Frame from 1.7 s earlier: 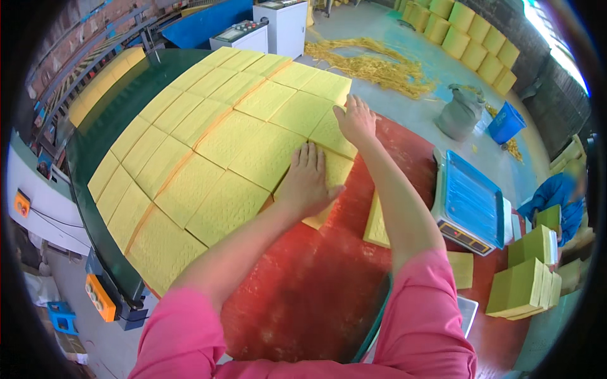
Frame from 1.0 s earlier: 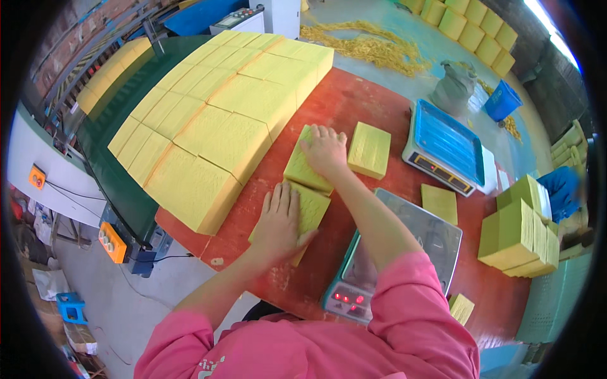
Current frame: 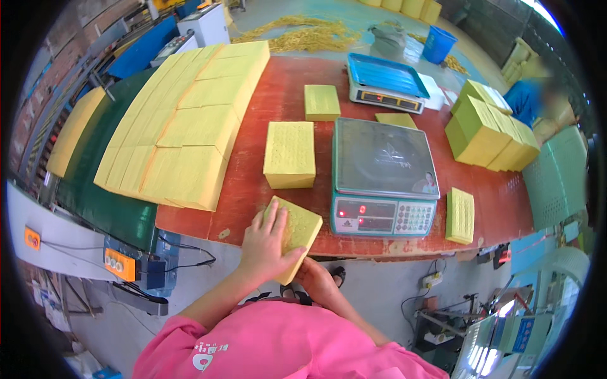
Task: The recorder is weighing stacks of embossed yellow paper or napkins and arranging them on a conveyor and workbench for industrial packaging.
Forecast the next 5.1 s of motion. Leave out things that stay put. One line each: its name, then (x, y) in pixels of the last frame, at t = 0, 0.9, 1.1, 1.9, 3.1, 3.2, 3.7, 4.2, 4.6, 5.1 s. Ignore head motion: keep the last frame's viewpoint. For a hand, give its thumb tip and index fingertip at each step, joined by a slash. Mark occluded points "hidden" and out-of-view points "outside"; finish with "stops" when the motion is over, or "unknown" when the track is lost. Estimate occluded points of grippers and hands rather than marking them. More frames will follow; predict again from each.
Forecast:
stack of embossed yellow paper: (292, 237) (395, 140) (394, 144) (394, 147) (394, 147) (394, 147) (394, 147) (394, 147) (394, 147) (394, 168)
stack of embossed yellow paper: (289, 153) (289, 153) (289, 153) (287, 229) (300, 239) (333, 197) (407, 107) (410, 111) (408, 111) (403, 111)
left hand: (301, 250)/(282, 211) (370, 152)/(374, 148) (341, 165)/(335, 165) (286, 261)/(300, 226) (278, 262)/(285, 238) (297, 219)/(313, 195) (406, 82)/(390, 91) (407, 85)/(387, 92) (401, 85)/(384, 93) (361, 105)/(364, 108)
right hand: (304, 260)/(292, 256) (415, 147)/(419, 121) (400, 163)/(405, 134) (286, 205)/(280, 185) (368, 225)/(351, 213) (404, 189)/(375, 184) (432, 112)/(417, 115) (432, 116)/(418, 116) (428, 120)/(414, 123) (436, 126)/(422, 119)

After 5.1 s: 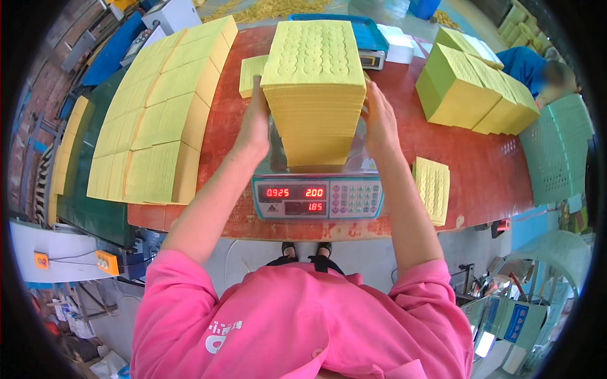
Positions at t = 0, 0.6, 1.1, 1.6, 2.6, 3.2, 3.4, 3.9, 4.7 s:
stack of embossed yellow paper: (317, 144) (315, 136) (315, 136) (315, 136) (315, 136) (339, 166) (342, 170) (418, 138) (415, 105)
stack of embossed yellow paper: (314, 74) (314, 80) (314, 80) (314, 80) (314, 80) (322, 114) (324, 108) (393, 80) (417, 67)
left hand: (258, 80)/(278, 79) (240, 107)/(262, 98) (207, 204)/(231, 199) (197, 205)/(219, 202) (227, 46)/(255, 53) (298, 78)/(309, 90) (308, 72)/(320, 89) (376, 51)/(384, 62) (413, 54)/(408, 66)
right hand: (373, 85)/(360, 78) (373, 104)/(355, 100) (409, 199)/(386, 194) (386, 221)/(368, 217) (378, 163)/(366, 149) (367, 189)/(368, 170) (368, 200)/(355, 194) (429, 148)/(417, 141) (424, 129)/(416, 129)

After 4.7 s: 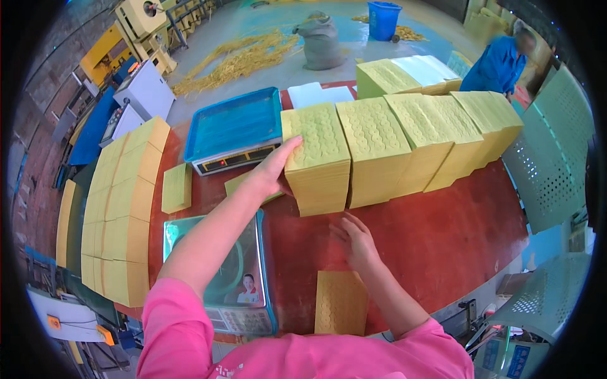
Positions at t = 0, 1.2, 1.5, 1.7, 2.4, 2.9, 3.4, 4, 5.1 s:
stack of embossed yellow paper: (321, 197) (317, 181) stops
stack of embossed yellow paper: (123, 281) (128, 284) (138, 306) (152, 326) (169, 261) (173, 261) (179, 266) stops
stack of embossed yellow paper: (128, 242) (128, 242) (128, 242) (128, 242) (128, 242) (129, 236) (157, 284) (167, 320) (160, 220)
left hand: (299, 135)/(310, 145) (139, 285)/(124, 266) (153, 319)/(136, 294) (165, 339)/(145, 315) (162, 256)/(175, 241) (127, 243)/(119, 231) (158, 304)/(148, 277) (158, 337)/(164, 324) (114, 230)/(149, 213)
right hand: (344, 218)/(341, 213) (156, 314)/(153, 312) (190, 347)/(189, 343) (188, 348)/(187, 338) (170, 276)/(156, 253) (183, 283)/(165, 258) (132, 297)/(120, 275) (164, 325)/(162, 305) (179, 219)/(185, 223)

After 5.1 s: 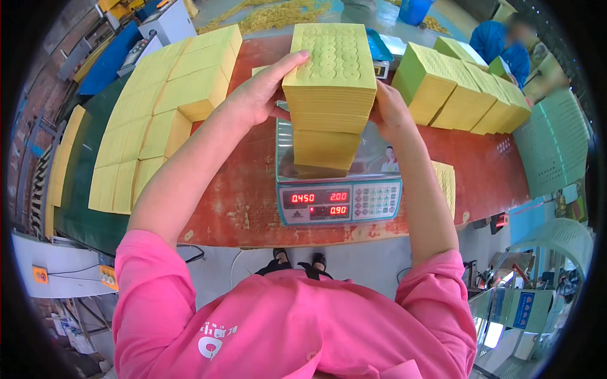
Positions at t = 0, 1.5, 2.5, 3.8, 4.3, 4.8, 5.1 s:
stack of embossed yellow paper: (324, 150) (324, 150) (324, 150) (404, 178) (483, 188) (513, 156) (527, 151)
stack of embossed yellow paper: (329, 76) (334, 80) (334, 80) (386, 132) (487, 151) (519, 132) (535, 137)
left hand: (308, 53)/(311, 69) (202, 210)/(217, 204) (229, 207)/(240, 204) (388, 92)/(391, 113) (506, 142)/(497, 147) (525, 130)/(514, 133) (540, 145)/(533, 145)
right hand: (368, 76)/(353, 86) (423, 197)/(400, 187) (403, 213)/(386, 205) (401, 195)/(387, 186) (493, 185)/(484, 180) (506, 172)/(511, 169) (508, 177)/(509, 173)

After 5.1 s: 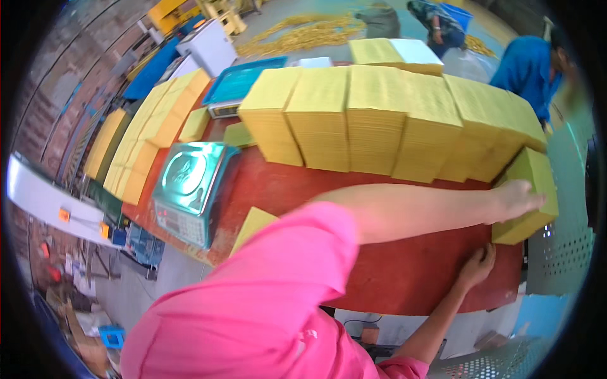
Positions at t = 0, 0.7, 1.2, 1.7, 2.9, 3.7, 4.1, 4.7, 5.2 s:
stack of embossed yellow paper: (280, 144) (295, 149) (277, 186) (249, 270) (186, 185) (179, 183) (178, 188) stops
stack of embossed yellow paper: (267, 99) (308, 100) (279, 140) (219, 259) (166, 147) (161, 145) (171, 142) (175, 148) (175, 148)
stack of embossed yellow paper: (512, 213) (500, 203) stops
thin stack of embossed yellow paper: (254, 230) (265, 243) (341, 248) stops
left hand: (539, 204)/(528, 201) (310, 64)/(308, 69) (280, 101)/(280, 109) (226, 233)/(235, 205) (130, 149)/(144, 148) (122, 149)/(135, 144) (132, 140)/(146, 138) (108, 191)/(117, 183) (107, 192)/(117, 183)
right hand: (483, 251)/(489, 243) (227, 247)/(230, 227) (308, 250)/(312, 233) (269, 297)/(265, 295) (187, 172)/(194, 178) (171, 171)/(179, 172) (176, 175)/(186, 170) (249, 241)/(247, 235) (250, 248)/(248, 241)

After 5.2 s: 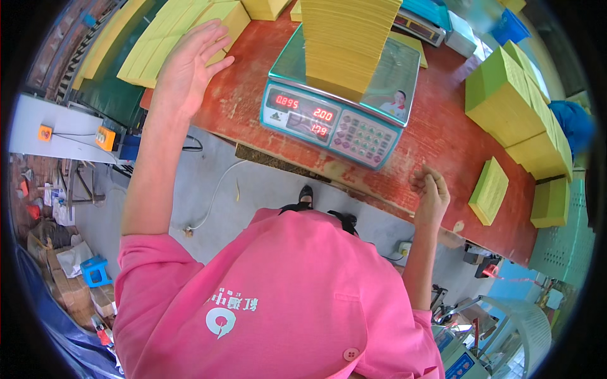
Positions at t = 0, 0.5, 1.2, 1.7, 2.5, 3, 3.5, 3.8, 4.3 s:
stack of embossed yellow paper: (338, 71) (338, 71) (338, 71) (380, 80) (441, 91) (457, 87) (450, 75) stops
stack of embossed yellow paper: (347, 21) (347, 21) (347, 21) (390, 25) (452, 50) (476, 56) (469, 50) stops
thin stack of embossed yellow paper: (488, 191) (488, 191) (428, 184) (415, 184) (415, 184) (415, 184) (415, 184) hidden hidden
short stack of yellow paper: (312, 6) (312, 6) (312, 6) (312, 6) (312, 6) (312, 6) (312, 6) (319, 5) outside
left hand: (206, 26)/(219, 22) outside outside outside/(385, 12) (455, 39)/(448, 51) (470, 51)/(450, 43) (230, 17)/(224, 11) outside outside
right hand: (429, 176)/(424, 168) (453, 187)/(452, 179) (421, 199)/(441, 188) (415, 107)/(412, 107) (463, 107)/(454, 103) (460, 123)/(461, 115) (313, 39)/(306, 28) (307, 25)/(307, 18) outside

